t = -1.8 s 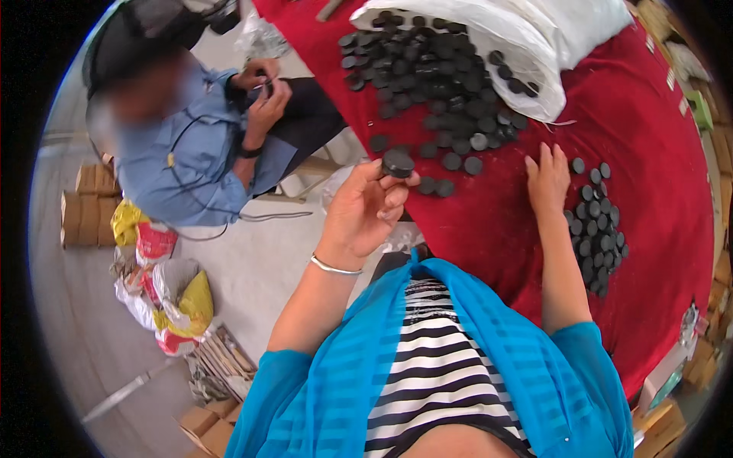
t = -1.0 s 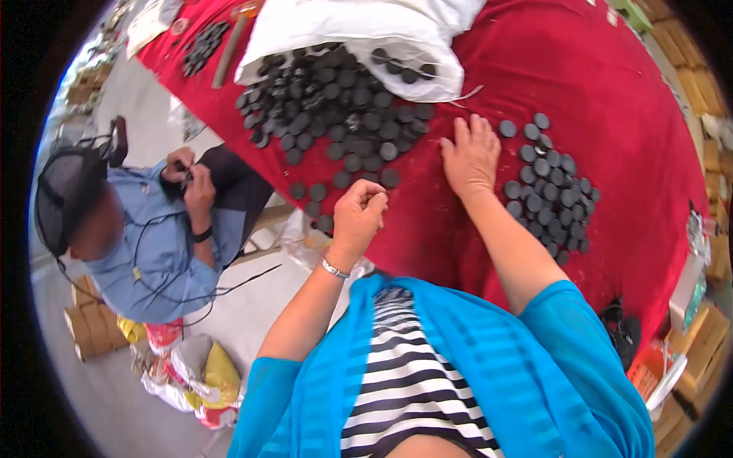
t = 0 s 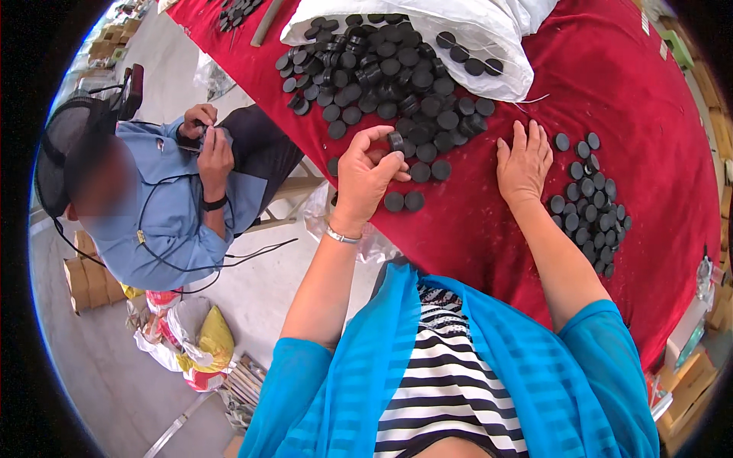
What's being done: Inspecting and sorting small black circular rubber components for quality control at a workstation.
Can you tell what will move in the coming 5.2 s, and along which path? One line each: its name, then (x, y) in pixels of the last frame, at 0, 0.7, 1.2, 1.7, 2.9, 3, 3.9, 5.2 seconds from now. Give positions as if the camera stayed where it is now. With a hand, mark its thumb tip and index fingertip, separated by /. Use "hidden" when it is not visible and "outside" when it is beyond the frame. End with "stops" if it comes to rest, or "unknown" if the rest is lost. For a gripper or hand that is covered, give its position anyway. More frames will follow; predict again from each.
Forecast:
black rubber disc: (396, 142) (407, 150) (400, 171) (393, 179) (386, 196) (385, 189) (393, 198) (377, 191)
left hand: (400, 153)/(396, 132) (415, 165)/(407, 148) (382, 153)/(379, 145) (399, 188)/(389, 164) (379, 200)/(382, 191) (380, 193)/(381, 184) (383, 203)/(388, 184) (369, 193)/(368, 184)

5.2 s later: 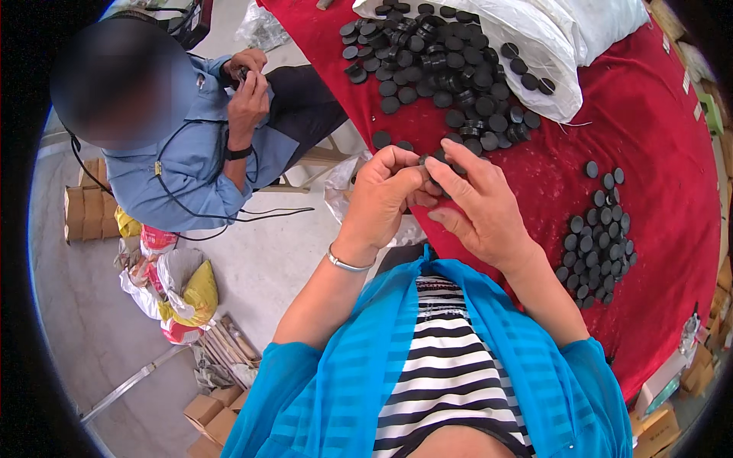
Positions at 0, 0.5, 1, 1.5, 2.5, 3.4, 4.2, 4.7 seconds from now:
black rubber disc: (429, 168) (415, 159) (415, 162) (390, 99) (355, 88) (428, 188) (434, 199) (430, 194)
left hand: (419, 169)/(419, 160) (405, 159)/(402, 153) (408, 165)/(405, 157) (403, 168)/(400, 162) (370, 108)/(365, 89) (421, 195)/(427, 174) (423, 197)/(428, 185) (418, 193)/(424, 184)
right hand: (441, 209)/(433, 162) (458, 210)/(463, 188) (444, 222)/(443, 184) (441, 224)/(441, 192) (539, 152)/(554, 135) (436, 209)/(430, 171) (443, 218)/(435, 179) (445, 213)/(438, 176)

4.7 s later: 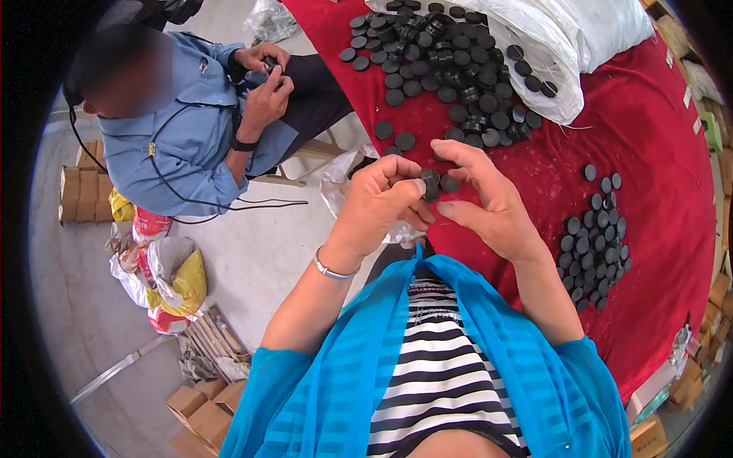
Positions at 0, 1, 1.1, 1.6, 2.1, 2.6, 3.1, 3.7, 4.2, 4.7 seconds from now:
black rubber disc: (429, 184) (440, 183) (440, 183) (445, 186) (438, 174) (440, 174) (422, 194) (413, 181) (406, 168) (402, 161)
left hand: (418, 182)/(424, 175) (429, 191)/(433, 172) (430, 191)/(434, 171) (434, 203)/(436, 171) (429, 194)/(435, 163) (431, 190)/(430, 169) (416, 201)/(418, 183) (402, 181)/(406, 174) (393, 170)/(397, 164) (391, 164)/(392, 159)
right hand: (445, 203)/(440, 166) (446, 205)/(440, 166) (446, 205)/(441, 166) (453, 180)/(440, 175) (451, 179)/(436, 170) (447, 187)/(441, 160) (432, 210)/(423, 179) (442, 206)/(440, 174) (427, 215)/(429, 173) (467, 200)/(474, 178)

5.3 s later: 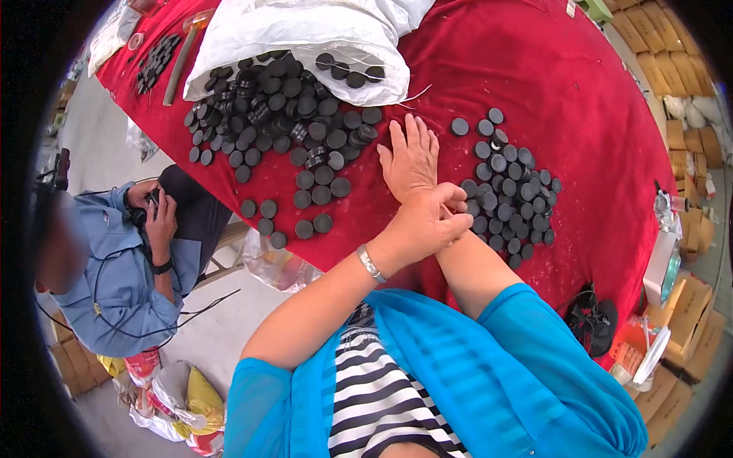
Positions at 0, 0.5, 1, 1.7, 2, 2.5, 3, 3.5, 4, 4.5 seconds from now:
black rubber disc: (266, 226) (266, 226) (266, 226) (266, 226) (266, 226) (271, 209) (274, 229) (282, 263) (280, 264) (288, 265)
left hand: (468, 217)/(466, 204) (273, 217)/(270, 214) (259, 211)/(249, 193) (266, 208)/(259, 190) (265, 214)/(249, 200) (281, 208)/(271, 191) (272, 231)/(275, 213) (290, 255)/(285, 245) (277, 258)/(277, 249) (296, 266)/(292, 247)

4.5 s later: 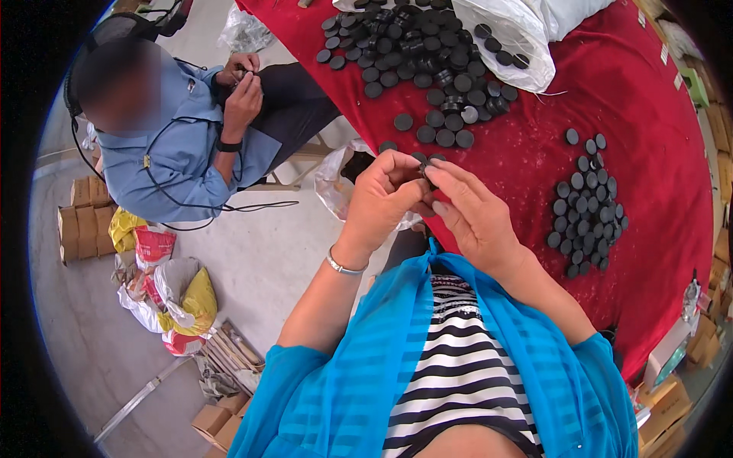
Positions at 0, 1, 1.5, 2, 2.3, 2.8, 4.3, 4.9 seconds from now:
black rubber disc: (427, 171) (444, 189) (434, 184) (411, 168) (413, 173) (362, 195) hidden hidden
black rubber disc: (403, 121) (403, 121) (403, 121) (403, 121) (403, 121) (403, 121) (443, 159) (444, 178)
left hand: (419, 181)/(420, 163) (442, 212)/(432, 182) (427, 190)/(426, 179) (402, 173)/(403, 167) (400, 176)/(405, 170) (363, 195)/(361, 197) (437, 163)/(440, 157) (436, 179)/(437, 173)
right hand: (439, 208)/(432, 171) (453, 180)/(444, 175) (452, 187)/(440, 176) (459, 227)/(456, 216) (456, 219)/(453, 207) (486, 196)/(485, 186) (452, 183)/(448, 146) (451, 196)/(444, 163)

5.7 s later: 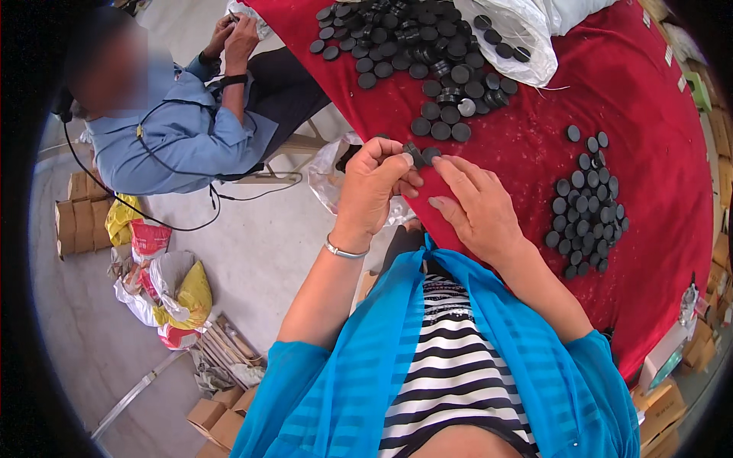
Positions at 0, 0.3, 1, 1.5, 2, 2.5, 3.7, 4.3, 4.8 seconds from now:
black rubber disc: (413, 156) (384, 167) (399, 170) (395, 166) hidden hidden hidden hidden hidden
handful of black rubber discs: hidden hidden hidden hidden hidden (435, 72) (420, 68) (418, 118) (408, 132)
left hand: (403, 155)/(404, 150) (378, 166)/(378, 164) (393, 173)/(394, 169) (384, 167)/(385, 164) (380, 168)/(373, 161) (429, 100)/(440, 83) (429, 95)/(426, 81) (424, 122)/(422, 107) (421, 84)/(415, 59)
right hand: (439, 202)/(442, 164) (464, 190)/(470, 161) (417, 214)/(408, 165) (435, 208)/(438, 181) (522, 136)/(534, 117) (515, 129)/(531, 111) stops

